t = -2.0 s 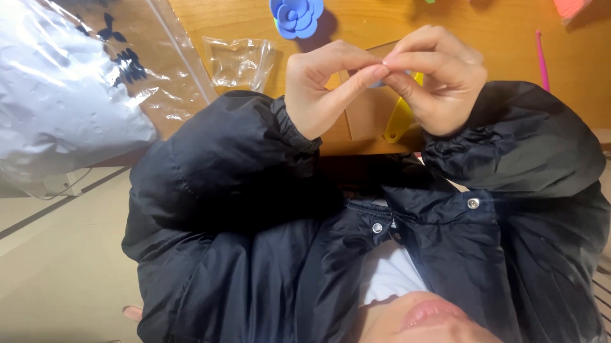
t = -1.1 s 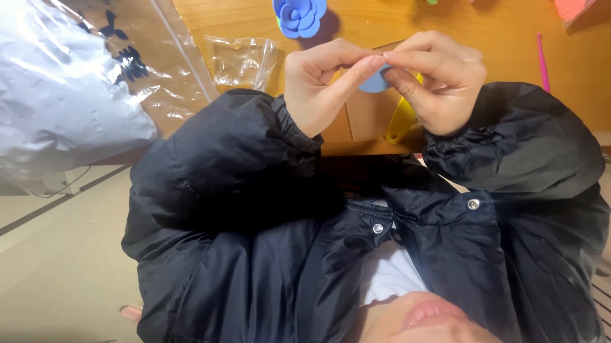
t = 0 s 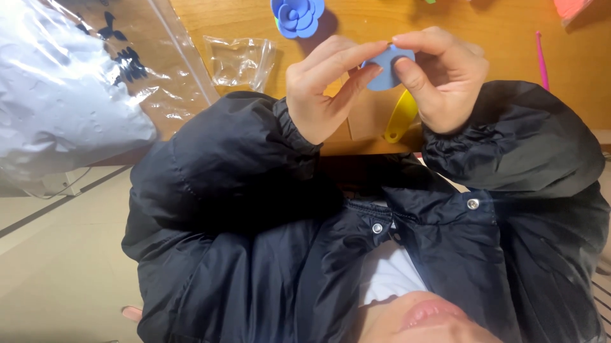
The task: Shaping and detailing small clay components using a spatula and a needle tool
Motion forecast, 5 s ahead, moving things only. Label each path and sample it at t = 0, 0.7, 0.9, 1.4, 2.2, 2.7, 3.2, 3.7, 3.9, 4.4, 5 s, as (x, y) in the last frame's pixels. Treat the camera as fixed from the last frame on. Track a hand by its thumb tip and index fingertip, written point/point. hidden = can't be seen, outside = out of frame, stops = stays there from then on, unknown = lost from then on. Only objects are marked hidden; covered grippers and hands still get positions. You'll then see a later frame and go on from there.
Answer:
blue clay disc: (387, 69) (379, 81) (381, 76) (383, 69) (388, 54) (391, 58) (392, 54) (389, 53) (385, 71) (390, 93) (396, 92)
left hand: (377, 65)/(382, 45) (376, 66)/(377, 57) (379, 65)/(377, 40) (386, 76)/(383, 44) (362, 51)/(374, 31) (370, 59)/(376, 36) (371, 62)/(378, 34) (376, 66)/(376, 21) (372, 66)/(387, 36) (396, 98)/(392, 96) (399, 101)/(378, 115)
right hand: (398, 59)/(397, 40) (393, 65)/(383, 56) (394, 66)/(390, 53) (398, 63)/(394, 51) (406, 48)/(402, 35) (418, 42)/(405, 35) (424, 40)/(408, 27) (377, 101)/(408, 21) (363, 108)/(388, 29) (360, 135)/(378, 36) (360, 132)/(375, 50)

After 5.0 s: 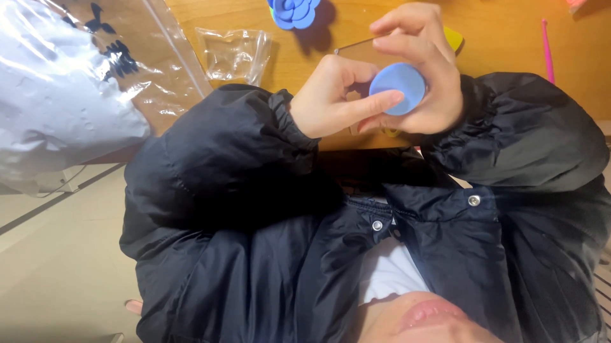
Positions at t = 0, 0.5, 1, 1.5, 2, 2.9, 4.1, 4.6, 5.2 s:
blue clay disc: (397, 89) (397, 91) (402, 89) (394, 93) (395, 54) (378, 79) stops
left hand: (400, 97)/(378, 111) (399, 108)/(379, 116) (394, 87)/(383, 100) (393, 84)/(392, 95) (388, 73)/(404, 32) (354, 128)/(344, 110) (387, 143)/(356, 72) (387, 135)/(361, 72) (397, 143)/(379, 69)
right hand: (360, 130)/(375, 44) (370, 116)/(367, 59) (358, 114)/(374, 76) (356, 128)/(362, 70) (384, 71)/(373, 44) (465, 55)/(446, 56) (389, 131)/(374, 74) (464, 69)/(456, 56) (539, 57)/(573, 68)

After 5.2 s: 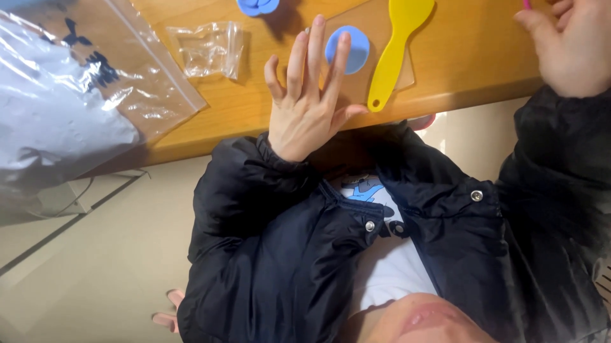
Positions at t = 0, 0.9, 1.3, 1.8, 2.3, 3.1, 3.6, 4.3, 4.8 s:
pink needle tool: (527, 4) (401, 97) (373, 29) (366, 20) (355, 24) (346, 27) stops
left hand: (373, 111)/(344, 37) (374, 98)/(331, 37) (356, 87)/(317, 35) (356, 83)/(315, 39) stops
right hand: (519, 10)/(556, 16) (432, 70)/(397, 91) (363, 47)/(363, 40) (359, 42)/(359, 45) (353, 46)/(355, 46) (352, 47)/(352, 49) stops

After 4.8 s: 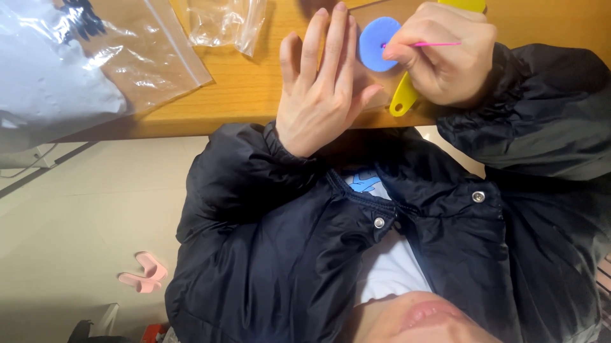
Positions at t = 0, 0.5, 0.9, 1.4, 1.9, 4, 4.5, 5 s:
pink needle tool: (424, 44) (426, 41) (424, 43) (423, 43) (425, 43) hidden (561, 78) (561, 78)
left hand: (383, 78)/(350, 23) (384, 78)/(350, 23) (384, 79)/(350, 23) (383, 78)/(351, 23) (385, 80)/(351, 23) (386, 88)/(357, 24) (381, 87)/(357, 28) (369, 131)/(353, 79)
right hand: (393, 49)/(388, 48) (394, 45)/(389, 45) (394, 47)/(387, 48) (396, 50)/(390, 48) (395, 45)/(389, 45) (524, 4)/(537, 35) unknown

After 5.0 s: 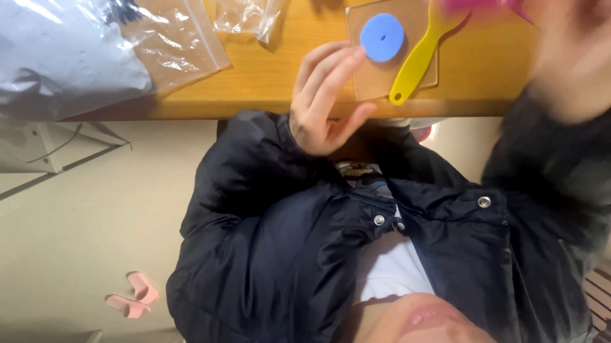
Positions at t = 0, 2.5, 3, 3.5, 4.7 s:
small bag of magenta clay: (475, 6) (325, 97) (355, 100) (357, 108) (354, 99)
right hand: outside/(595, 9) (349, 109)/(362, 111) (369, 120)/(380, 120) (378, 107)/(379, 113) (371, 110)/(373, 111)

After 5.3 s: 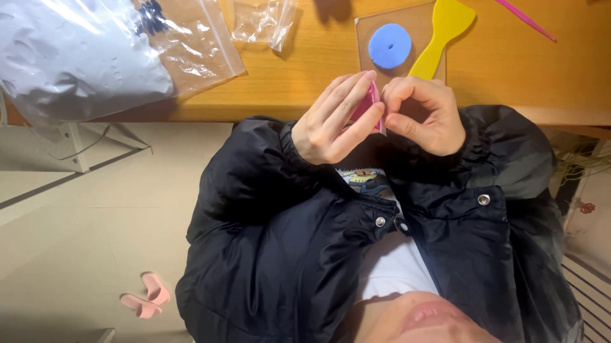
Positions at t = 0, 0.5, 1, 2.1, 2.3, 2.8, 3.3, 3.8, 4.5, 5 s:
left hand: (383, 123)/(384, 105) (384, 128)/(385, 109) (375, 128)/(385, 112) (372, 134)/(387, 111) (370, 134)/(386, 111) (371, 131)/(385, 113) (366, 134)/(386, 116) (370, 128)/(385, 117) stops
right hand: (382, 122)/(390, 118) (385, 127)/(393, 111) (382, 130)/(392, 112) (385, 133)/(394, 111) (386, 129)/(394, 112) (386, 128)/(392, 114) (384, 128)/(391, 114) (384, 128)/(395, 112) (387, 126)/(398, 108) (386, 119)/(400, 109)

